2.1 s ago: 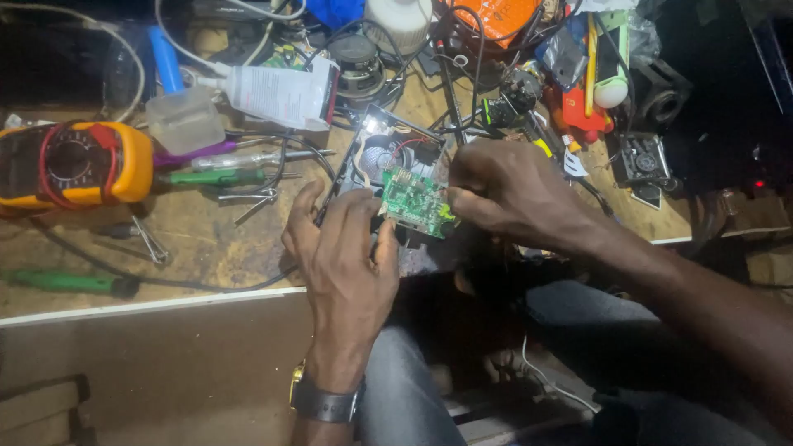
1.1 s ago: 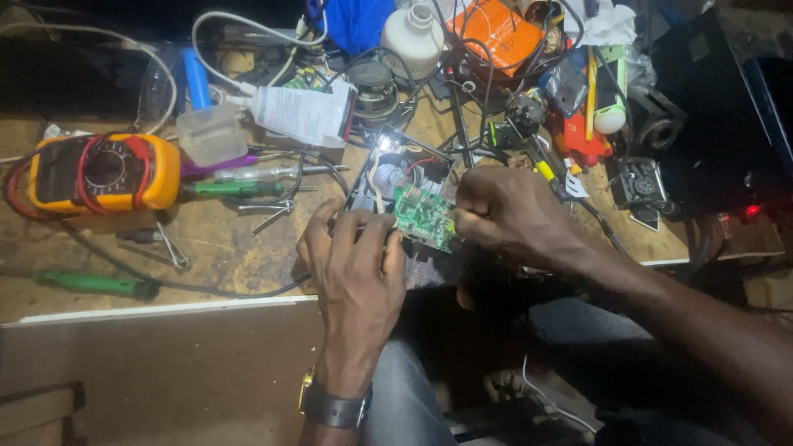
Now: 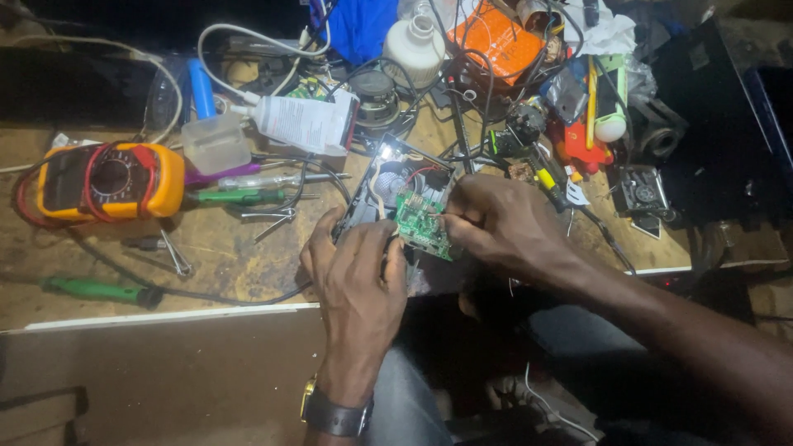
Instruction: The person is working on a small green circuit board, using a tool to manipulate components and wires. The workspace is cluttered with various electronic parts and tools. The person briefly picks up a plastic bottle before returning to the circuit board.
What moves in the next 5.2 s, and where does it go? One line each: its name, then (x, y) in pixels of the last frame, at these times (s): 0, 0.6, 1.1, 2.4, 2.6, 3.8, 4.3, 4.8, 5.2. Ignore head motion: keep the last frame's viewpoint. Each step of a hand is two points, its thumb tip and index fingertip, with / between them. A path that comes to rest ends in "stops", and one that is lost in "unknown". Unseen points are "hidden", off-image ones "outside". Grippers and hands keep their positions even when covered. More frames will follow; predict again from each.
right hand: (444, 216)/(458, 217) (446, 226)/(466, 224) (441, 231)/(471, 235) (443, 231)/(462, 226) (443, 229)/(468, 226) (440, 229)/(458, 225) (439, 235)/(454, 224) (448, 224)/(458, 220) (449, 225)/(458, 220)

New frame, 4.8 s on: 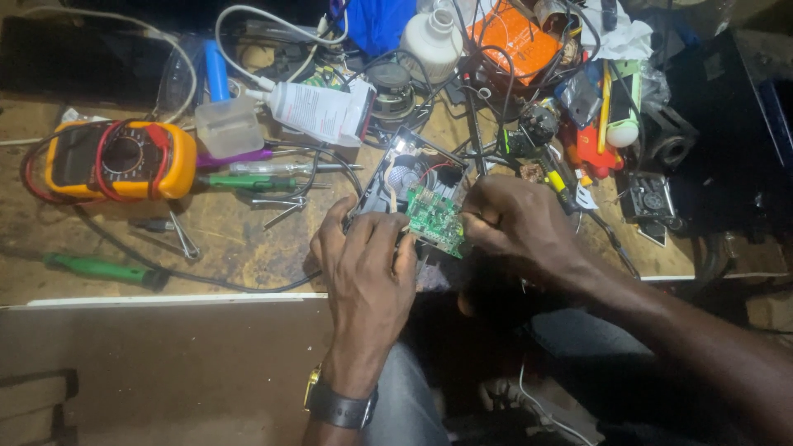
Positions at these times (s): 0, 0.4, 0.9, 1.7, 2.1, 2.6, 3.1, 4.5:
right hand: (462, 218)/(471, 215) (463, 219)/(472, 215) (459, 221)/(468, 216) (462, 233)/(475, 224) (457, 243)/(479, 231) (457, 251)/(481, 245) (461, 256)/(484, 246) (454, 247)/(470, 243)

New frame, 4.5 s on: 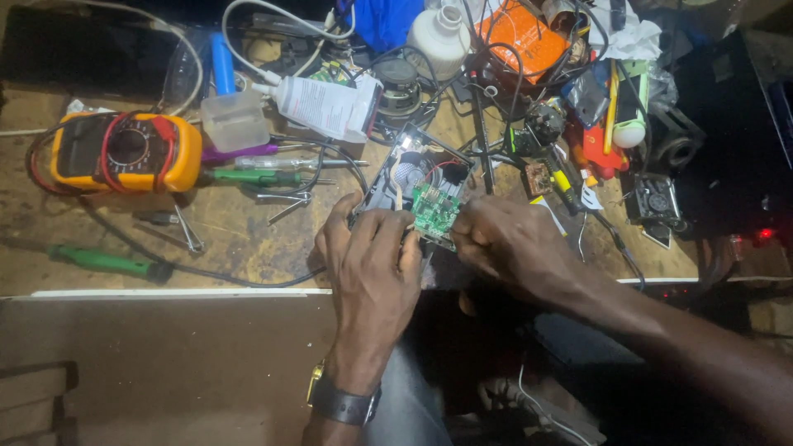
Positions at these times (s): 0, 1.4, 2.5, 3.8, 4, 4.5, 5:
right hand: (457, 246)/(473, 242) (455, 240)/(458, 239) (455, 240)/(465, 238) (461, 247)/(478, 244) (456, 228)/(466, 234) (450, 230)/(458, 233) (453, 237)/(460, 235)

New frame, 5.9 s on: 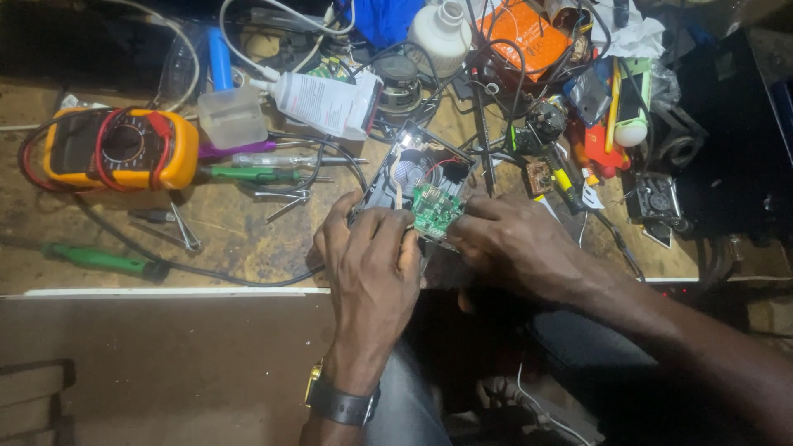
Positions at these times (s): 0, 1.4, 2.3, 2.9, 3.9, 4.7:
right hand: (459, 242)/(467, 243) (440, 227)/(450, 231) (444, 221)/(448, 220) (440, 222)/(452, 226) (436, 222)/(450, 231) (445, 231)/(443, 224)

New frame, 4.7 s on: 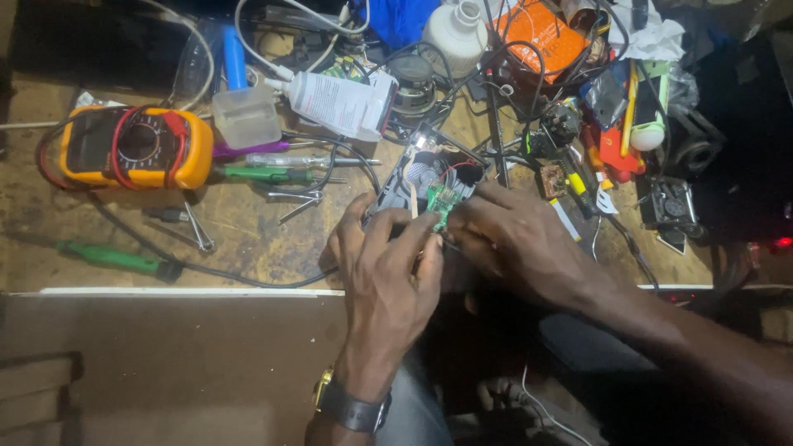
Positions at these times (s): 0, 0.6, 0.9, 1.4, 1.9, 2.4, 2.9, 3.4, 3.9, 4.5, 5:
flat silver battery with yellow edge and wire leads: (565, 221) (552, 195) (546, 184) (546, 180) (555, 165) (541, 192) (545, 184) (541, 181) (540, 181) (539, 182) (551, 170)
left hand: (432, 243)/(435, 224) (431, 232)/(446, 229) (433, 224)/(441, 225) (439, 224)/(441, 210) (438, 236)/(440, 234) (431, 219)/(434, 222) (431, 222)/(435, 216) (428, 219)/(435, 213) (428, 217)/(435, 213) (424, 208)/(435, 207) (434, 225)/(438, 217)
right hand: (461, 236)/(459, 230) (464, 242)/(464, 239) (465, 227)/(467, 222) (467, 222)/(470, 220) (480, 216)/(477, 224) (464, 233)/(467, 224) (464, 221)/(469, 223) (465, 220)/(471, 220) (462, 220)/(470, 221) (462, 220)/(468, 220) (483, 214)/(483, 211)

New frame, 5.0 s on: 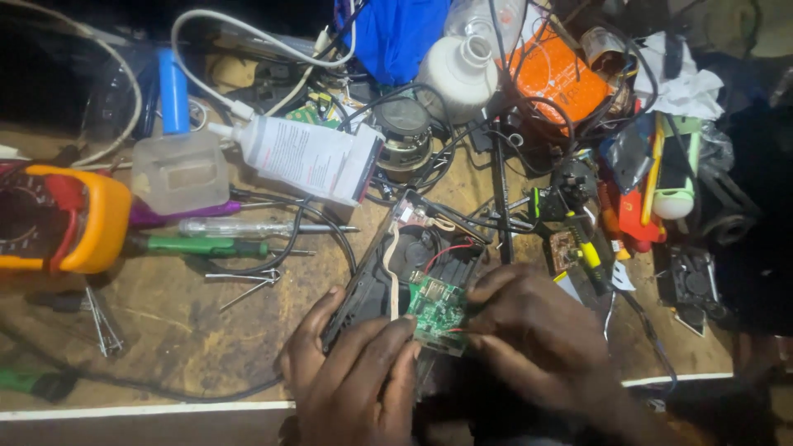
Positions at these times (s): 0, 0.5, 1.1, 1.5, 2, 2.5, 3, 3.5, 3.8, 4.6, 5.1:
small green circuit board: (436, 312) (457, 329) (468, 312) (460, 305) (451, 283) (452, 298) stops
open black plastic device casing: (410, 286) (418, 300) (461, 282) (426, 284) (420, 274) stops
flat silver battery with yellow edge and wire leads: (569, 289) (553, 339) (600, 293) (614, 303) (613, 292) (612, 278) stops
left hand: (408, 338)/(414, 326) (430, 354)/(429, 347) (440, 322)/(443, 314) (429, 336)/(387, 287) (465, 325)/(402, 284) (465, 334)/(402, 296) (460, 333)/(399, 294) (458, 334)/(405, 296) stops
right hand: (474, 338)/(474, 331) (500, 336)/(498, 322) (528, 333)/(517, 325) (520, 343)/(507, 331) (492, 296)/(479, 272) (482, 294)/(466, 267) (479, 301)/(470, 287) stops

